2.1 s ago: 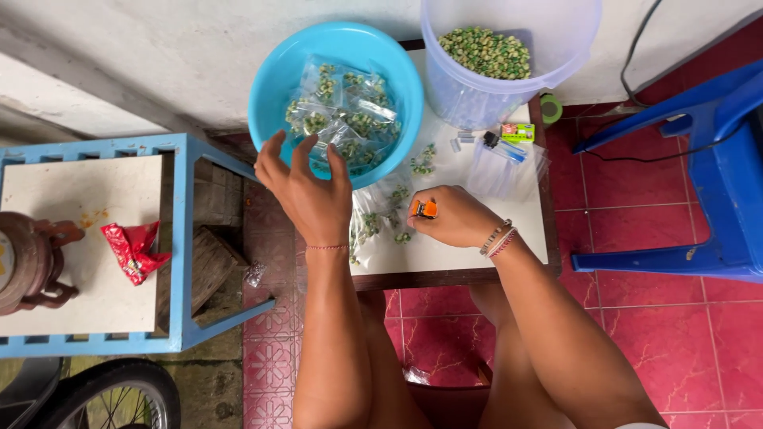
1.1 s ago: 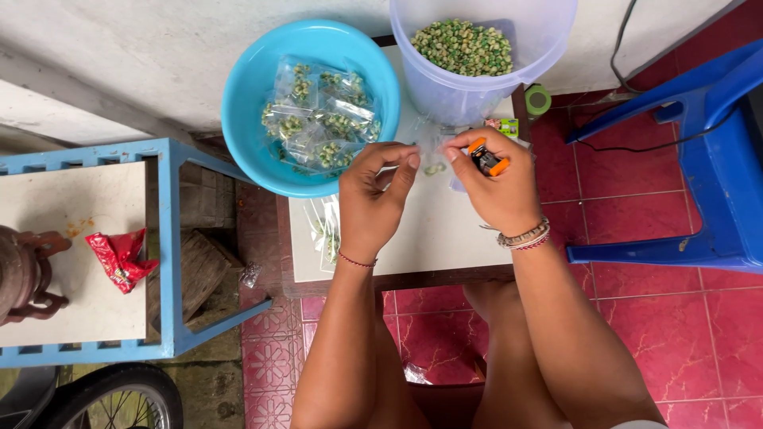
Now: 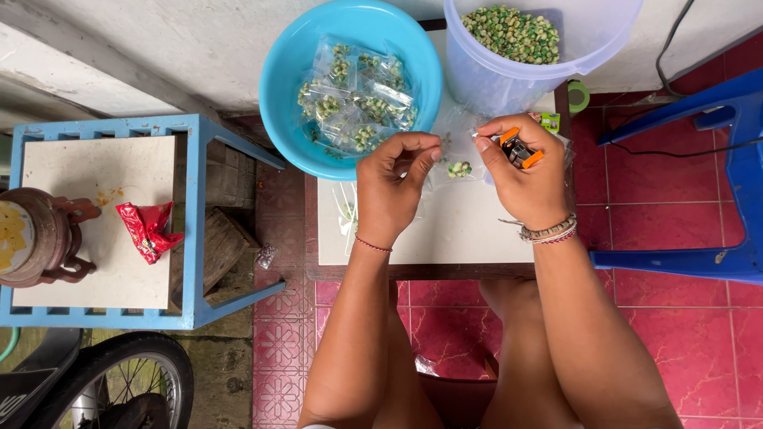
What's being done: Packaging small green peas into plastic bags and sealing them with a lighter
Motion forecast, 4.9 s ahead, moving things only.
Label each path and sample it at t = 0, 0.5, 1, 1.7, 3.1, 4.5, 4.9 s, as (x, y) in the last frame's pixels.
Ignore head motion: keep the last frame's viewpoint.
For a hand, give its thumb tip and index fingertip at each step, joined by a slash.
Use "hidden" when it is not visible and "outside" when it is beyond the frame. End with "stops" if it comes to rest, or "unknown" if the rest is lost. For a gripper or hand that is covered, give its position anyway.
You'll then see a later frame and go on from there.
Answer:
small orange stapler: (519, 149) (509, 154) (509, 152) (510, 152) (495, 153) (514, 154) (509, 152)
right hand: (480, 136)/(483, 131) (471, 148)/(471, 133) (474, 146)/(472, 139) (472, 145)/(472, 139) (474, 149)/(467, 139) stops

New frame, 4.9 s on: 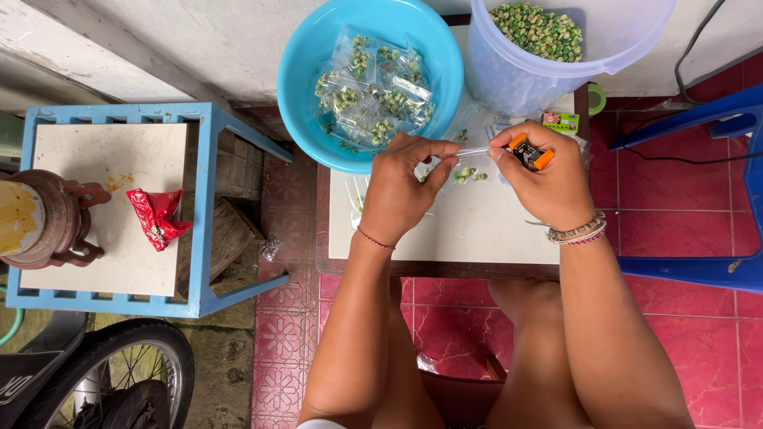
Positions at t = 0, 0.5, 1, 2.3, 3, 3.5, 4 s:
small orange stapler: (529, 151) (533, 152) (520, 158) (533, 157) (491, 160) (489, 169) (487, 168)
small clear plastic bag of peas: (471, 167) (472, 163) (469, 160) (465, 159) (454, 158) stops
left hand: (452, 157)/(457, 145) (462, 163)/(459, 148) (456, 157)/(457, 155) (484, 160)/(476, 151) (461, 158)/(457, 150) (469, 160)/(465, 153) (469, 165)/(467, 156)
right hand: (495, 150)/(491, 140) (496, 153)/(494, 141) (494, 154)/(487, 143) (490, 154)/(492, 148) (479, 181)/(476, 139) (476, 179)/(470, 155) (476, 178)/(470, 157)

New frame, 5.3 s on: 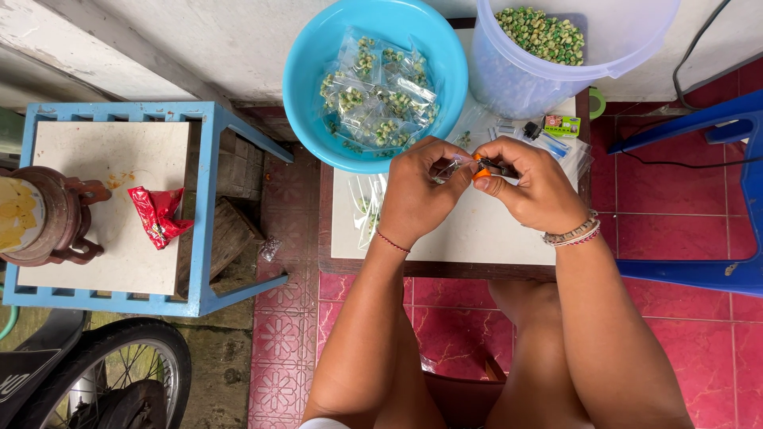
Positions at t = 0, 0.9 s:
left hand: (471, 167)/(469, 160) (473, 167)/(465, 141)

